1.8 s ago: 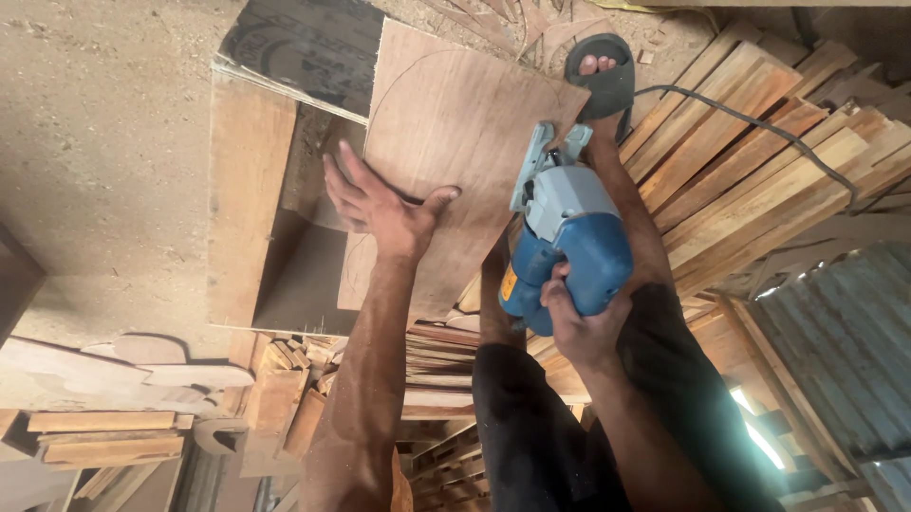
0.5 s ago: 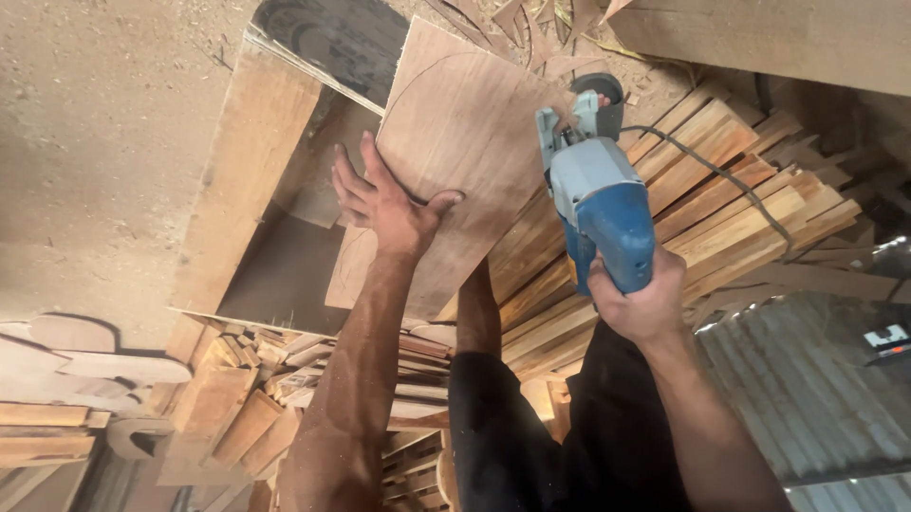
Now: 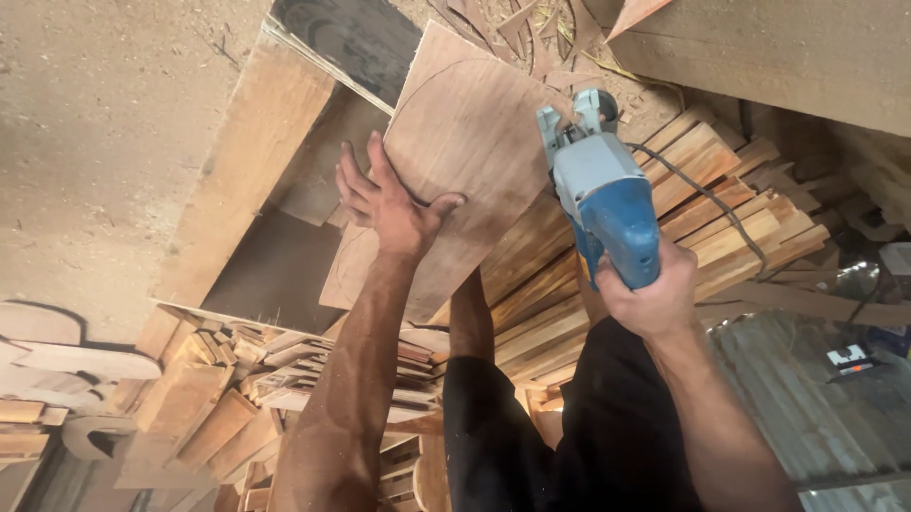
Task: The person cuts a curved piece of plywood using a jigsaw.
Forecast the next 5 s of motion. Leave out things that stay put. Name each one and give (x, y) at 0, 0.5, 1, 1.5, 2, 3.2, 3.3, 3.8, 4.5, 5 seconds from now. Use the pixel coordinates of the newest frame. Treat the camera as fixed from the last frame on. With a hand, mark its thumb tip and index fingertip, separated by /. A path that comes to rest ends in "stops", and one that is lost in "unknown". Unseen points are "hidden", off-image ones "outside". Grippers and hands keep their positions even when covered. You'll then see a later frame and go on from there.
blue and grey jigsaw: (602, 195) (601, 179) (599, 160) (595, 150) (683, 211) (580, 262) (583, 261) (588, 252) (598, 214) (593, 203)
plywood sheet with pencilled curves: (453, 168) (446, 168) (445, 170) (444, 177) (447, 181) (402, 172) (400, 173) (391, 173) (380, 181) (370, 184)
left hand: (465, 205)/(373, 138) (464, 202)/(372, 137) (463, 202)/(372, 138) (460, 203)/(373, 140) (407, 160)/(376, 181) (472, 171)/(412, 91) (472, 171)/(410, 92) (475, 167)/(411, 91) (477, 170)/(408, 86) (475, 179)/(407, 85)
right hand: (605, 259)/(614, 246) (616, 246)/(624, 225) (625, 232)/(633, 210) (638, 227)/(651, 203) (693, 269)/(695, 249) (562, 308)/(567, 298) (566, 308)/(573, 298) (575, 305)/(580, 295) (594, 277)/(601, 269) (599, 270)/(605, 258)

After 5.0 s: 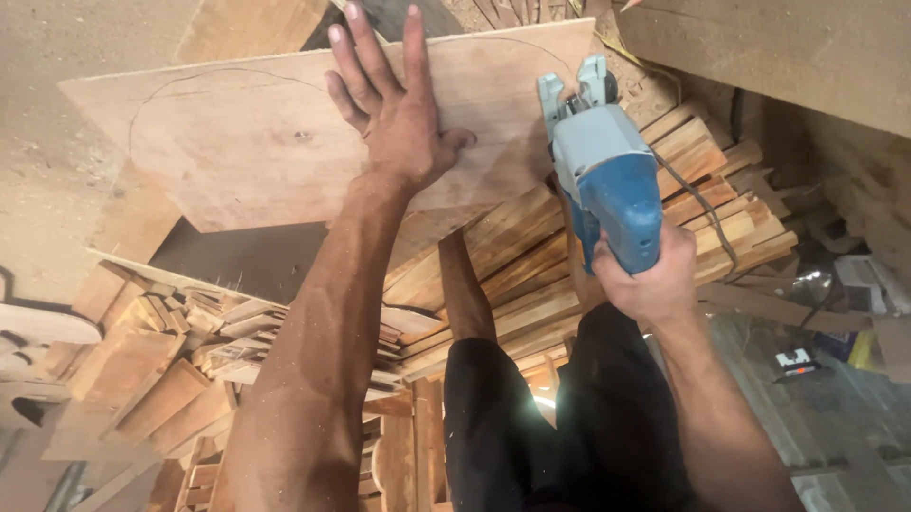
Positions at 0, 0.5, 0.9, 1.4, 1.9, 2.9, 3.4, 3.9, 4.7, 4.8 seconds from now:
blue and grey jigsaw: (604, 171) (602, 149) (595, 136) (582, 121) (571, 109) (599, 226) (605, 207) (608, 202) (610, 175) (608, 173)
plywood sheet with pencilled curves: (353, 128) (339, 134) (332, 135) (318, 138) (310, 138) (381, 92) (441, 95) (458, 88) (446, 73) (446, 73)
left hand: (471, 138)/(406, 11) (463, 145)/(407, 19) (463, 145)/(401, 19) (459, 141)/(398, 18) (456, 137)/(394, 20) (334, 115)/(303, 135) (366, 92)/(357, 112) (374, 46)/(350, 78) stops
right hand: (603, 246)/(610, 233) (615, 228)/(621, 207) (626, 215)/(629, 190) (624, 205)/(632, 178) (622, 195)/(626, 165) (595, 268)/(593, 256) (605, 260)/(607, 246) (603, 253)/(608, 238) (611, 240)/(610, 226) (611, 238)/(610, 223)

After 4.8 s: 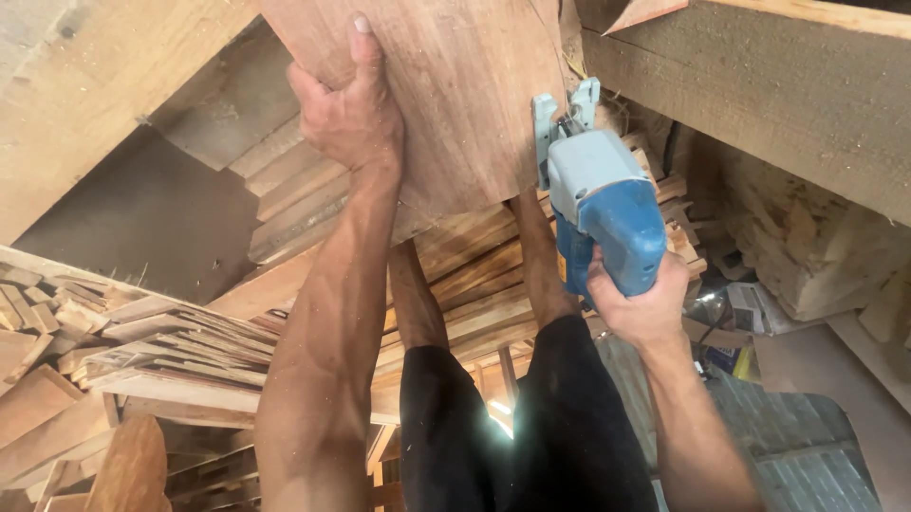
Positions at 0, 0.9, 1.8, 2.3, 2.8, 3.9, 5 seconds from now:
blue and grey jigsaw: (601, 199) (603, 170) (595, 135) (586, 111) (575, 85) (549, 49) (445, 43)
plywood sheet with pencilled curves: (441, 71) (430, 56) (419, 38) (411, 30) (408, 23) outside outside
right hand: (598, 265)/(599, 250) (602, 246)/(605, 227) (604, 221)/(608, 201) (605, 203)/(607, 169) (602, 192)/(607, 159) (596, 175)/(613, 132) (446, 124)/(449, 88)

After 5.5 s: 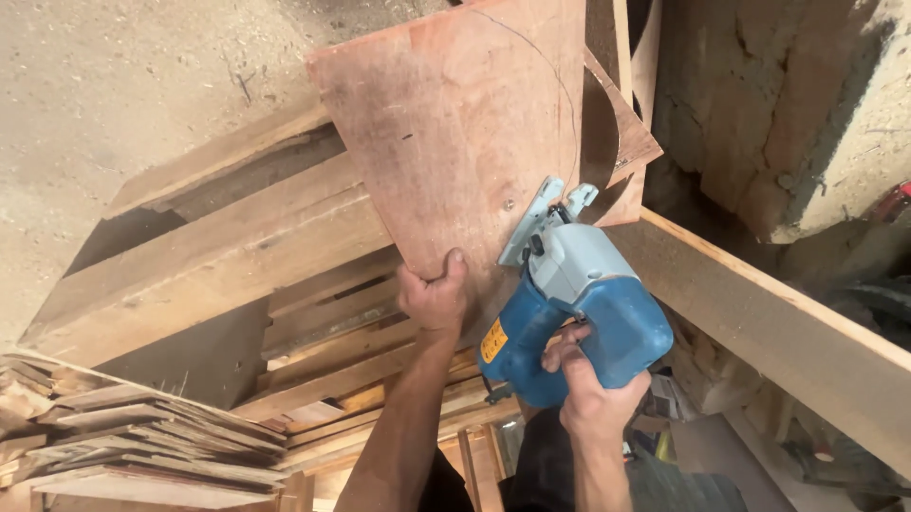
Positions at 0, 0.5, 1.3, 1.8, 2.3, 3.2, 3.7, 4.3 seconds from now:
blue and grey jigsaw: (575, 296) (597, 278) (619, 255) (624, 233) (629, 218) (623, 194) (627, 257) (588, 406)
plywood sheet with pencilled curves: (470, 165) (468, 168) (476, 168) (475, 169) (478, 168) (474, 165) (484, 204) (494, 312)
left hand: (456, 249)/(422, 256) (456, 248)/(420, 253) (458, 249)/(422, 253) (458, 249)/(425, 261) (460, 249)/(423, 263) (458, 249)/(426, 267) (453, 257)/(424, 271) (438, 314)/(408, 317)
right hand: (570, 346)/(576, 330) (591, 329)/(596, 314) (613, 304)/(620, 282) (620, 290)/(628, 269) (634, 282)/(638, 258) (638, 256)/(648, 228) (633, 292)/(630, 281) (584, 433)/(584, 422)

